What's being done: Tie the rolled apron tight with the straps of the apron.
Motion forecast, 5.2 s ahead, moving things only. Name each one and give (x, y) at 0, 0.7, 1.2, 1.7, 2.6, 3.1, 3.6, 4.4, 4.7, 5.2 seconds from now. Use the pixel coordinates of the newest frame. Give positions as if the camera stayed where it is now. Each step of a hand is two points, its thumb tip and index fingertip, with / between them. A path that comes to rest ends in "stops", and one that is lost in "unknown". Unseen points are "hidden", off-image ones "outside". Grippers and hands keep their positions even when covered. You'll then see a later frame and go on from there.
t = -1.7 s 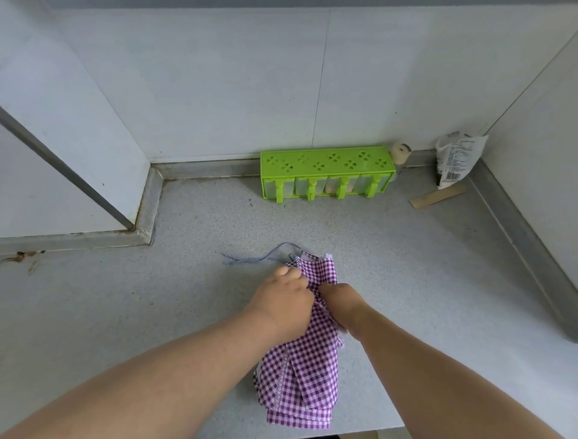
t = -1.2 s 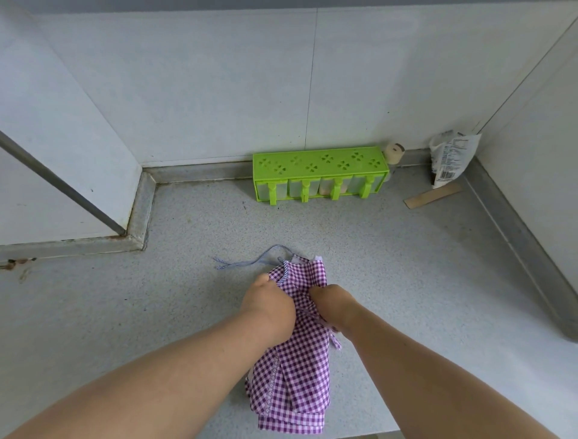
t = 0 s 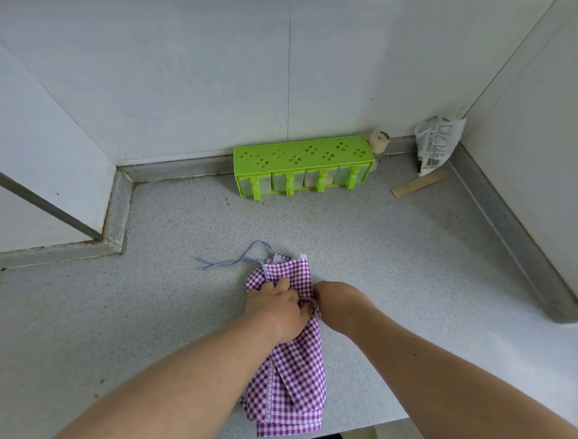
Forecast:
purple checkered apron: (291, 353) (296, 351) (295, 351) (296, 348) (301, 345) (301, 346) (291, 352) (292, 348) stops
left hand: (309, 300)/(290, 297) (308, 304)/(289, 297) (308, 294)/(306, 307) (317, 294)/(316, 300) (315, 291)/(306, 304) (310, 289)/(304, 294) (312, 291)/(302, 298) (296, 275)/(287, 284) (302, 275)/(290, 285) (307, 282)/(306, 283)
right hand: (324, 304)/(321, 303) (332, 301)/(338, 310) (320, 282)/(327, 291) (317, 285)/(316, 290) (322, 289)/(319, 288) (314, 280)/(309, 279) (305, 304)/(313, 306) (356, 327)/(346, 324) (324, 317)/(327, 296) (320, 297)/(324, 307)

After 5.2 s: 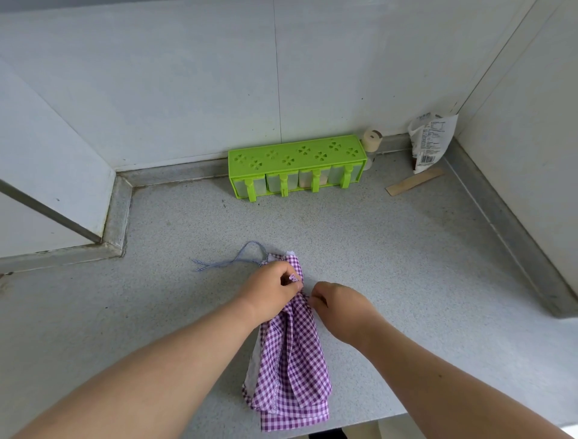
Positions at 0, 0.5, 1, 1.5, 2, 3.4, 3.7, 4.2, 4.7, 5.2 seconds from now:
purple checkered apron: (289, 346) (291, 351) (291, 351) (292, 352) (294, 352) (310, 352) (308, 351) stops
left hand: (300, 281)/(299, 281) (301, 284)/(298, 285) (301, 287)/(299, 285) (303, 290)/(300, 281) (301, 286)/(306, 283) (285, 281)/(284, 286) (295, 287)/(296, 277) (304, 287)/(308, 286) (300, 289)/(305, 282) (289, 281)/(289, 288)
right hand: (313, 295)/(318, 305) (325, 286)/(314, 298) (307, 282)/(311, 285) (309, 282)/(302, 279) (313, 290)/(306, 291) (315, 300)/(319, 306) (317, 295)/(319, 288) (312, 295)/(316, 300) (317, 299)/(320, 302) (313, 302)/(318, 307)

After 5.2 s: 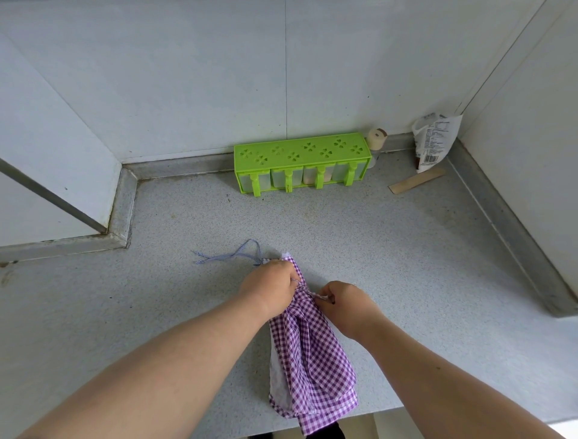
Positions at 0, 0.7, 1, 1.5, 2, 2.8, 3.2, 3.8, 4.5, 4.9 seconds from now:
purple checkered apron: (307, 346) (304, 348) (304, 345) (303, 343) (318, 354) (287, 374) (281, 386) (267, 390) (267, 337) (285, 338)
left hand: (292, 275)/(292, 282) (283, 327)/(289, 312) (282, 314)/(286, 300) (265, 284)/(267, 279) (262, 267)/(273, 271) (246, 307)/(245, 302) (227, 312)/(227, 297) (202, 247)/(194, 291) (229, 193)/(234, 224) (266, 175)/(303, 162)
right hand: (316, 296)/(320, 301) (307, 304)/(299, 298) (309, 302)/(301, 299) (295, 287)/(290, 283) (266, 286)/(268, 269) (252, 266)/(244, 297) (251, 279)/(243, 311) (267, 262)/(249, 288) (284, 200)/(277, 208) (297, 179)/(286, 190)

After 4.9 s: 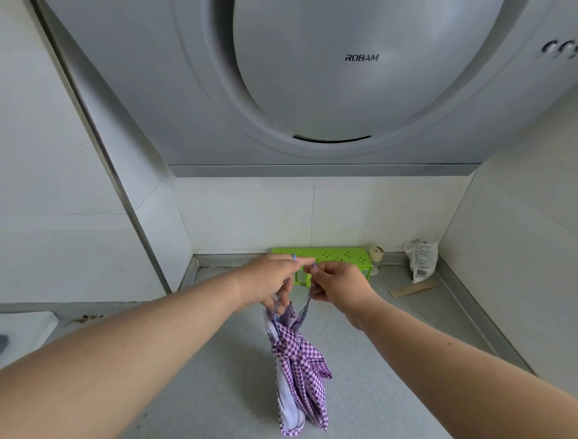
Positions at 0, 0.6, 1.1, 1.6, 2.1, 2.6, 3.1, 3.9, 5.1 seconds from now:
purple checkered apron: (298, 367) (292, 362) (288, 362) (292, 364) (295, 369) (298, 373) (300, 378) (301, 382) (298, 382)
left hand: (298, 262)/(317, 258) (289, 268)/(311, 264) (285, 276)/(301, 281) (276, 284)/(273, 293) (283, 297)/(277, 302) (287, 300)/(282, 301) (281, 308)/(276, 308) (276, 302)/(273, 306) (251, 299)/(271, 307)
right hand: (313, 267)/(307, 273) (292, 281)/(289, 282) (278, 287)/(273, 295) (283, 284)/(281, 289) (291, 284)/(295, 294) (286, 289)/(295, 296) (289, 316)/(286, 291) (290, 290)/(279, 303) (282, 302)/(279, 318)

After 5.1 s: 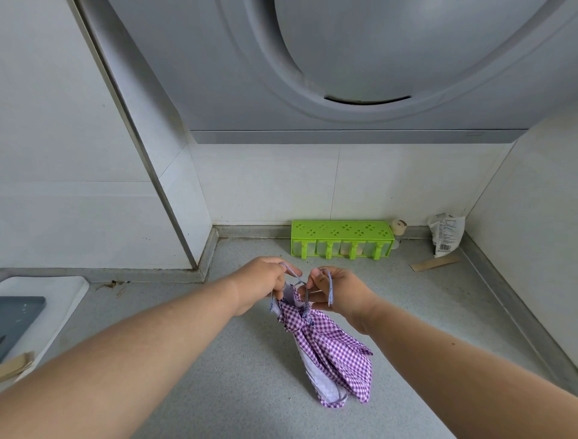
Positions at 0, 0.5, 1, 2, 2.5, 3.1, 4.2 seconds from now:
purple checkered apron: (327, 348) (325, 350) (322, 356) (320, 357) (318, 358) (313, 358) (311, 356)
left hand: (278, 268)/(298, 276) (271, 268)/(281, 275) (281, 287)/(281, 289) (279, 289)/(275, 295) (275, 294)/(273, 295) (275, 297)/(276, 299) (272, 291)/(267, 299)
right hand: (311, 271)/(308, 286) (307, 275)/(306, 292) (297, 283)/(289, 286) (275, 293)/(276, 293) (276, 290)/(280, 299) (280, 286)/(280, 295) (288, 290)/(282, 291)

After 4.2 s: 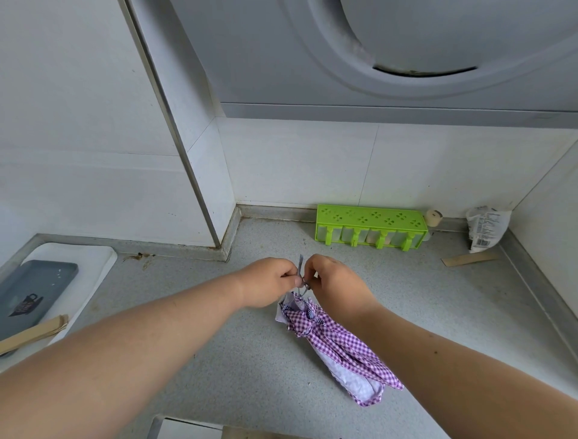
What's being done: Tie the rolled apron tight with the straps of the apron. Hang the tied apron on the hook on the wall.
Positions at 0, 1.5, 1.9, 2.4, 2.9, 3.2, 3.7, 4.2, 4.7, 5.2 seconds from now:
purple checkered apron: (338, 348) (333, 354) (332, 354) (330, 343) (322, 324) (320, 313) (326, 317) (295, 273) (239, 255) (169, 173)
left hand: (300, 277)/(293, 286) (264, 247)/(262, 258) (270, 244)/(268, 256) (282, 244)/(286, 252) (312, 265)/(309, 261) (322, 240)/(314, 247) (316, 249)/(309, 258) (283, 213)/(284, 218) (217, 152)/(218, 154) (142, 58)/(149, 43)
right hand: (315, 278)/(310, 278) (305, 303)/(302, 307) (300, 304)/(302, 310) (312, 293)/(303, 294) (317, 261)/(316, 261) (318, 251)/(329, 243) (312, 257)/(328, 247) (273, 231)/(279, 235) (207, 144)/(229, 158) outside/(136, 7)

